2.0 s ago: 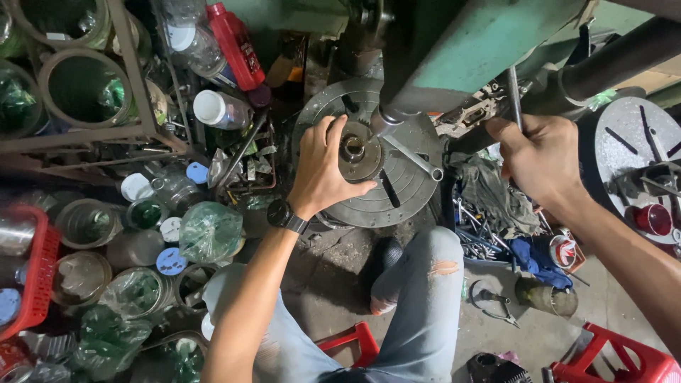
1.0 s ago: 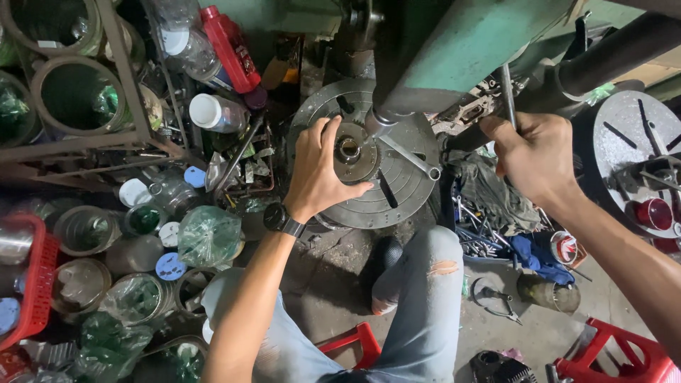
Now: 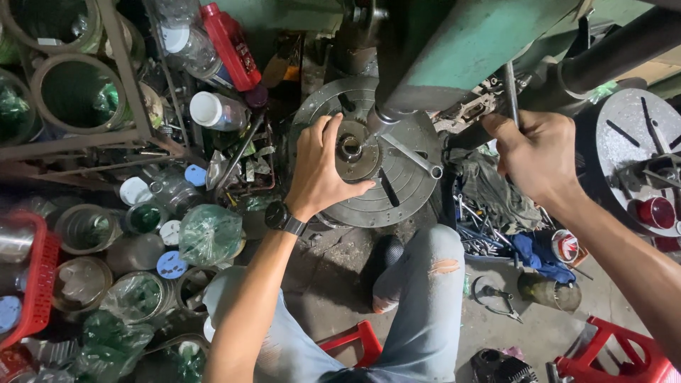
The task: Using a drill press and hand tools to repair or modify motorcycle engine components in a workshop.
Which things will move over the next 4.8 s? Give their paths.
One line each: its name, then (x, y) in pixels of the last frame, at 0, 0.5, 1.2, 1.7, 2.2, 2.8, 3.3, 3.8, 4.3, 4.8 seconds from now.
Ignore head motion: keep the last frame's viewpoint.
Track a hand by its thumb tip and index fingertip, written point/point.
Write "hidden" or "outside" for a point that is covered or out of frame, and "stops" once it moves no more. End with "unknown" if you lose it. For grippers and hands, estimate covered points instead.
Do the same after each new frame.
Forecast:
round metal gear: (351, 149) (350, 149) (351, 148) (351, 148) (350, 148) (350, 148) (350, 149) (336, 153) (320, 154) (320, 154)
steel combination wrench: (411, 154) (411, 154) (411, 154) (411, 154) (411, 154) (411, 154) (411, 154) (388, 137) (430, 157) (412, 178)
drill press feed lever with black knob: (512, 94) (511, 93) (510, 93) (511, 94) (509, 94) (508, 95) (516, 88) (599, 56) stops
left hand: (369, 183)/(338, 114) (369, 184)/(337, 114) (369, 183)/(337, 113) (370, 183)/(338, 113) (370, 183)/(337, 113) (370, 183)/(337, 113) (370, 184)/(337, 113) (353, 187)/(318, 119) (338, 187)/(296, 119) (338, 191)/(296, 120)
right hand: (489, 120)/(500, 155) (490, 119)/(500, 153) (488, 117)/(500, 152) (488, 117)/(500, 151) (487, 117)/(499, 152) (485, 116)/(496, 151) (516, 109)/(508, 121) (412, 151)/(420, 136) (447, 175)/(447, 163) (433, 179)/(431, 169)

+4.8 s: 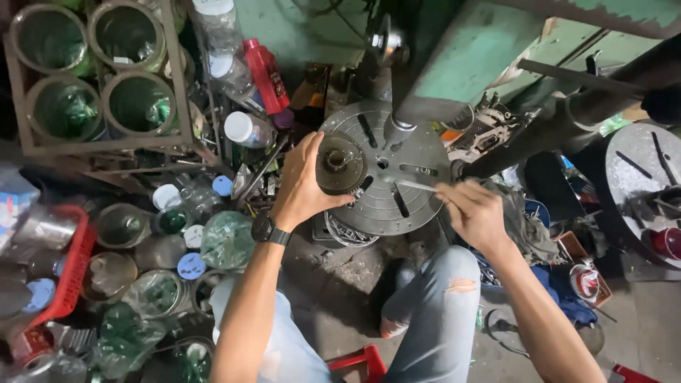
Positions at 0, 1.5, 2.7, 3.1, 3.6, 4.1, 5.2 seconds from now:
round metal gear: (336, 163) (361, 167) stops
steel combination wrench: (419, 186) (422, 171) stops
drill press feed lever with black knob: (583, 79) (583, 79) (559, 98) (537, 119) (528, 122) (530, 119) (515, 126)
left hand: (351, 198)/(317, 130) (369, 201)/(347, 132) (380, 202)/(351, 139) stops
right hand: (440, 192)/(439, 183) outside (543, 125)/(556, 130) (521, 158)/(508, 151) (508, 161)/(493, 154) (514, 163)/(495, 158) (511, 171)/(498, 172)

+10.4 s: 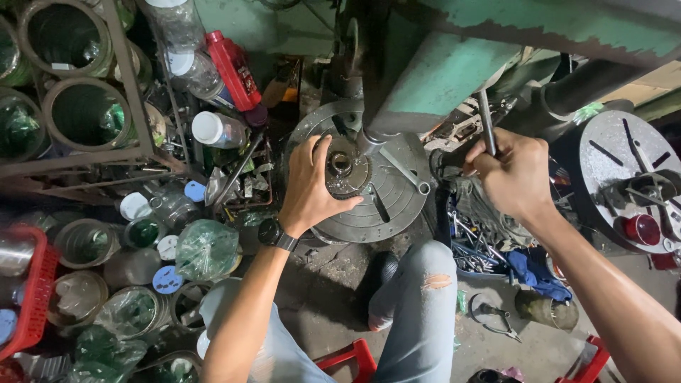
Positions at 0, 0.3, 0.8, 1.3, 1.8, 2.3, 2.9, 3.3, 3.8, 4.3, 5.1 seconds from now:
drill press feed lever with black knob: (486, 122) (486, 122) (484, 125) (482, 125) (481, 126) (482, 126) (481, 126) (479, 124) (505, 108) (482, 122) (493, 144)
right hand: (484, 160)/(472, 159) (485, 160)/(471, 159) (484, 161)/(470, 162) (480, 160)/(468, 161) (478, 160)/(468, 160) (479, 160)/(468, 159) (479, 159)/(469, 159) (477, 158)/(467, 157) (508, 149)/(512, 140) (478, 155)/(465, 156) (486, 163)/(474, 165)

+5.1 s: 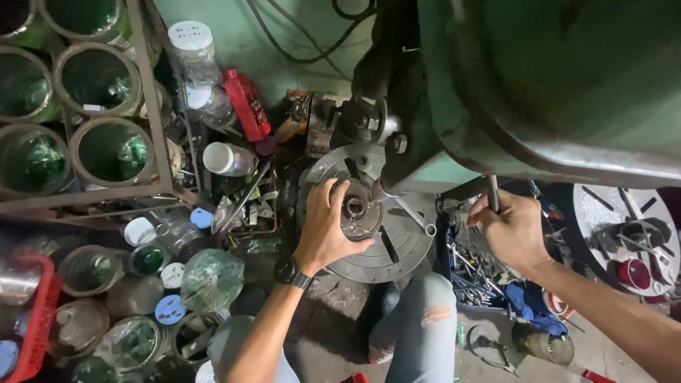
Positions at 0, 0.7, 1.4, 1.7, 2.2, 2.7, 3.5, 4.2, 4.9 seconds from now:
round metal gear: (354, 210) (354, 210) (358, 211) (358, 216) (356, 218) (369, 227) (369, 227) (340, 208) (337, 193)
drill press feed lever with black knob: (494, 194) (487, 183) (557, 156) (557, 156) (545, 154) (575, 151) stops
left hand: (369, 241)/(345, 181) (369, 240)/(343, 180) (367, 249)/(336, 185) (365, 253)/(331, 189) (366, 247)/(342, 187) (362, 119)/(348, 99) (353, 188)/(323, 154) (352, 233)/(321, 173) (265, 218)/(253, 204)
right hand: (488, 212)/(476, 213) (483, 208)/(472, 210) (669, 214)/(655, 189) unknown

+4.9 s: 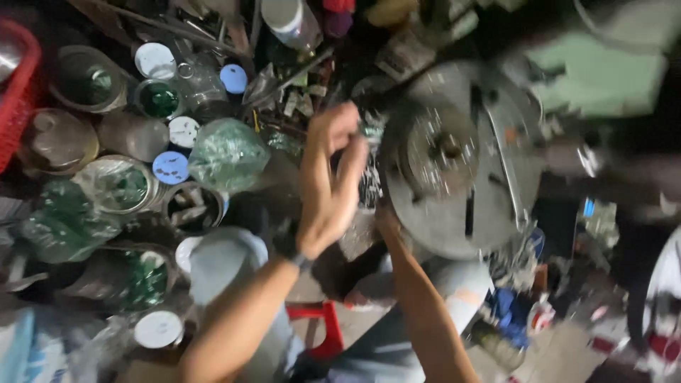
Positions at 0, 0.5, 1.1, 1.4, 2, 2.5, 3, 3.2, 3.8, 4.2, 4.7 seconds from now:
metal chuck key: hidden hidden hidden (556, 184) (531, 169) (542, 169) (555, 184) (573, 184) (569, 189) (492, 234) (491, 240)
steel drill chuck: (569, 162) (569, 162) (569, 162) (569, 162) (569, 162) (569, 162) (569, 162) (569, 162) (556, 140) (546, 131) (563, 154)
left hand: (361, 141)/(352, 113) (364, 134)/(347, 102) (423, 195)/(424, 180) (511, 212)/(507, 193) (529, 189)/(520, 181) (528, 183)/(516, 179) (533, 188)/(515, 191) (526, 186)/(514, 186) (500, 141)/(516, 120) (506, 135)/(508, 117) (506, 141)/(509, 115)
right hand: (376, 202)/(374, 203) (360, 176)/(362, 182) (528, 240)/(523, 234) (562, 176)/(553, 169) (554, 154)/(539, 148) (564, 152)/(549, 149) outside/(666, 108) (586, 204)/(591, 168) (541, 199)/(543, 183) (491, 224)/(497, 218) (530, 150)/(555, 123)

